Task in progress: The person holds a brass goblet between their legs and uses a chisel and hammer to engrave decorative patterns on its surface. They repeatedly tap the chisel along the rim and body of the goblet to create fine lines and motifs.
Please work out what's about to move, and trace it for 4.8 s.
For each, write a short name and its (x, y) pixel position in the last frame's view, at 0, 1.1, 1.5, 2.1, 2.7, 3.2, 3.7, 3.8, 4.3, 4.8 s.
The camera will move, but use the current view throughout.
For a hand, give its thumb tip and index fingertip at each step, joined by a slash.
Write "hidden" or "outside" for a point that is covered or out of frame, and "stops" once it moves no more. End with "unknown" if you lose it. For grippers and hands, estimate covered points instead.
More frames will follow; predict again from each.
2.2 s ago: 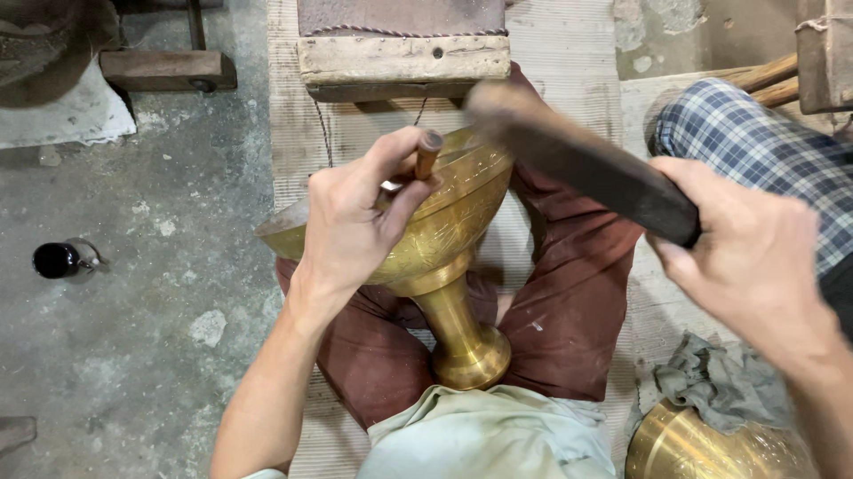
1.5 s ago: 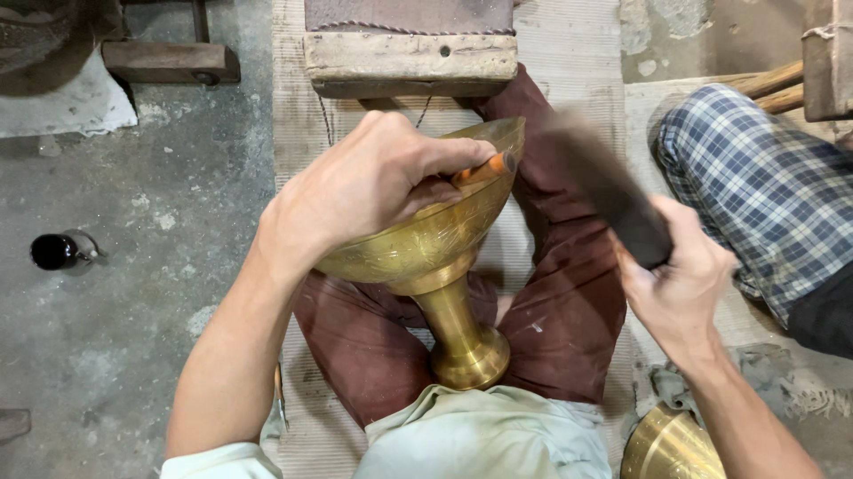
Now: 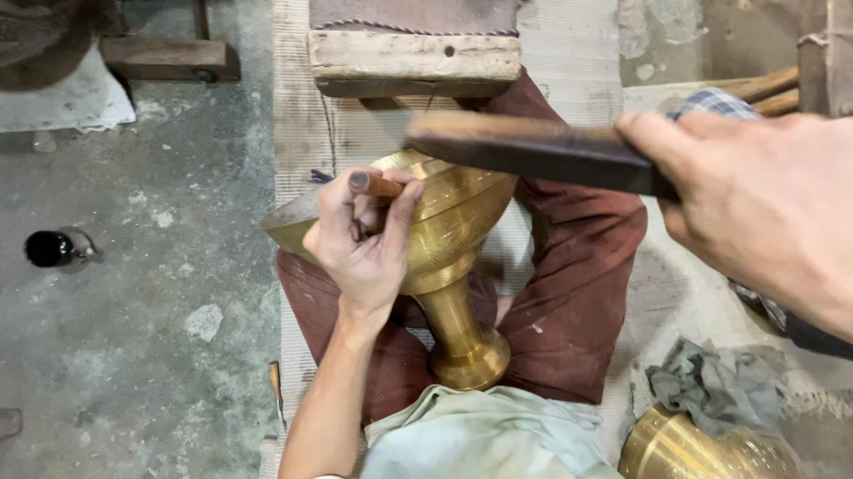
small chisel with orange handle: (380, 186) (446, 164) (482, 183) (473, 152) (495, 173) (467, 160) (422, 171) (440, 171) (479, 197) (484, 204)
dark wooden mallet stick: (586, 156) (693, 186) (660, 240) (558, 233) (681, 211) (580, 228) (674, 151) (589, 189) (588, 245) (617, 262)
left hand: (411, 181)/(379, 168) (450, 186)/(452, 135) (463, 203)/(499, 160) (465, 185)/(491, 124) (465, 191)/(516, 155) (459, 190)/(485, 134) (425, 192)/(425, 141) (437, 196)/(440, 143) (446, 209)/(493, 178) (436, 215)/(495, 185)
right hand: (668, 179)/(643, 131) (668, 209)/(698, 165) (608, 258)/(639, 248) (543, 282)/(572, 243) (604, 257)/(636, 233) (596, 273)/(613, 236) (625, 225)/(645, 192) (646, 238)/(639, 191) (595, 276)/(616, 247) (577, 284)/(603, 266)

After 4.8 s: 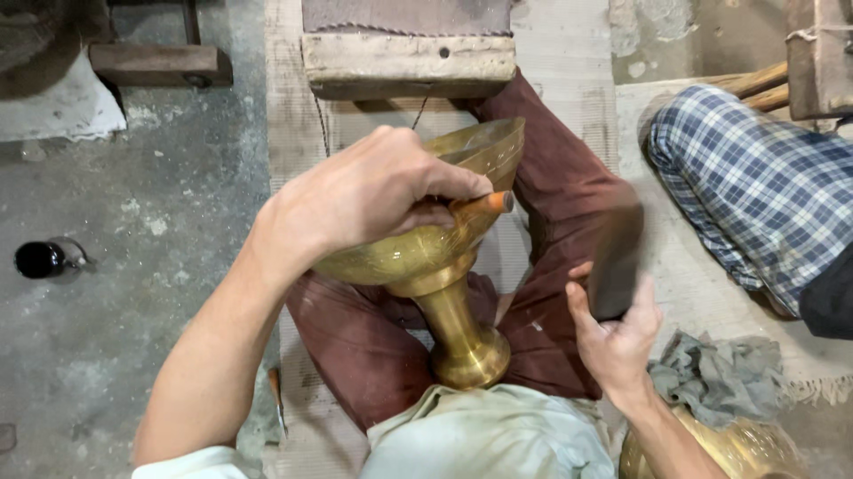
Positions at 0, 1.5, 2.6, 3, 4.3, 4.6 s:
small chisel with orange handle: (482, 205) (455, 170) (407, 178) (427, 169) (405, 176) (381, 195)
dark wooden mallet stick: (614, 259) (631, 205) (564, 143) (563, 173) (587, 132) (527, 158)
left hand: (434, 217)/(492, 186) (442, 203)/(459, 158) (416, 194)/(400, 161) (423, 200)/(436, 149) (406, 194)/(409, 147) (402, 195)/(382, 176)
right hand: (575, 281)/(601, 264) (591, 252)/(635, 185) (657, 173)/(618, 111) (630, 209)/(605, 170) (624, 174)/(639, 116) (621, 153)/(576, 91)

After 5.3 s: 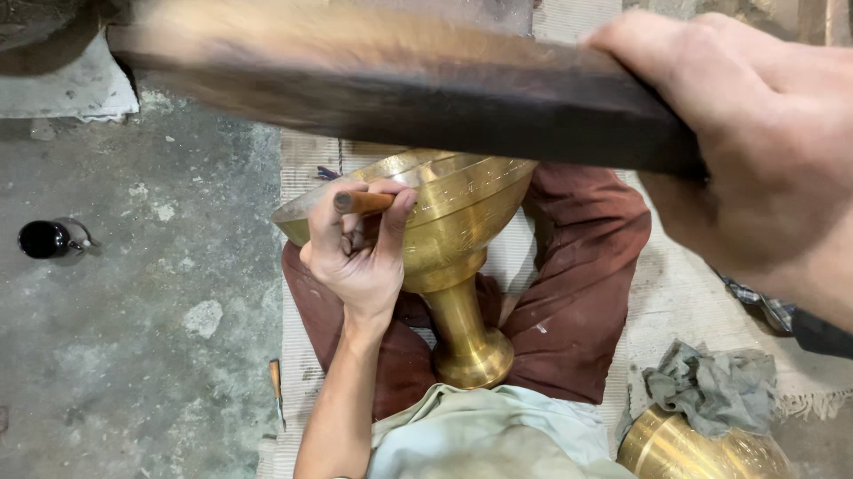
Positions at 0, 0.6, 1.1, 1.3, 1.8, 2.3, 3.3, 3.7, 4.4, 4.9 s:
small chisel with orange handle: (368, 202) (418, 184) (471, 179) (479, 201) (479, 176) (482, 185) (464, 197) (480, 215) (479, 223) (469, 228)
dark wooden mallet stick: (493, 104) (566, 155) (591, 200) (576, 233) (552, 229) (574, 217) (600, 218) (574, 254) (645, 275) (563, 262)
left hand: (402, 195)/(363, 183) (430, 191)/(418, 168) (455, 207)/(474, 164) (454, 217)/(491, 185) (461, 203)/(490, 155) (460, 207)/(493, 165) (442, 217)/(472, 177) (454, 233)/(486, 199) (440, 225)/(486, 208) (444, 240)/(473, 216)
right hand: (615, 132)/(573, 61) (668, 176)/(632, 97) (651, 235)/(641, 202) (605, 262)/(620, 233) (577, 273)/(584, 231) (601, 271)/(609, 227) (632, 237)/(643, 197) (596, 278)/(609, 252) (598, 274)/(624, 259) (594, 289)/(605, 259)

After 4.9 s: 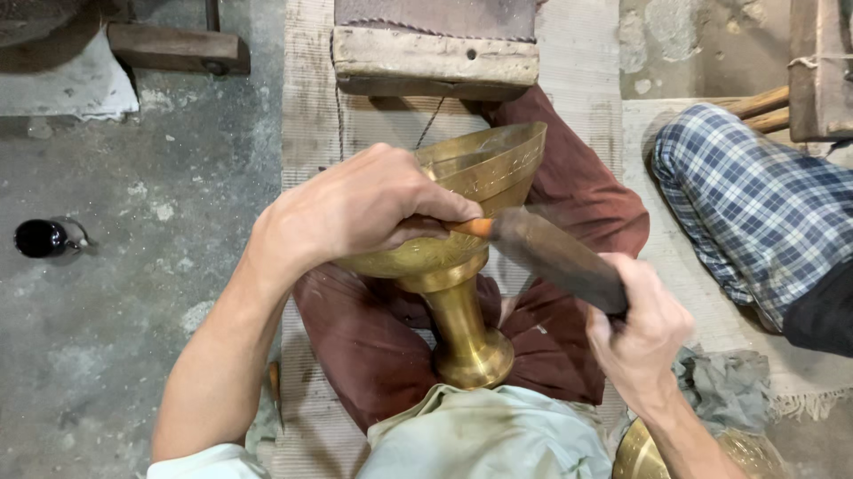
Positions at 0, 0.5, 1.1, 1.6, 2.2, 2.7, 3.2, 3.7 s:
small chisel with orange handle: (472, 228) (350, 180) (433, 166) (504, 160) (508, 156) (477, 151) (451, 165) (494, 157)
dark wooden mallet stick: (562, 262) (615, 219) (566, 169) (543, 221) (654, 178) (614, 159) (596, 165) (556, 205)
left hand: (447, 240)/(476, 215) (350, 209)/(358, 165) (415, 199)/(425, 163) (488, 186)/(515, 134) (489, 181)/(520, 130) (471, 180)/(482, 123) (452, 183)/(445, 130) (479, 184)/(505, 133)
right hand: (593, 289)/(604, 259) (569, 268)/(587, 241) (527, 211)/(539, 179) (555, 264)/(571, 230) (614, 219)/(648, 194) (655, 192)/(649, 143) (645, 189)/(646, 144) (592, 254)/(590, 200)

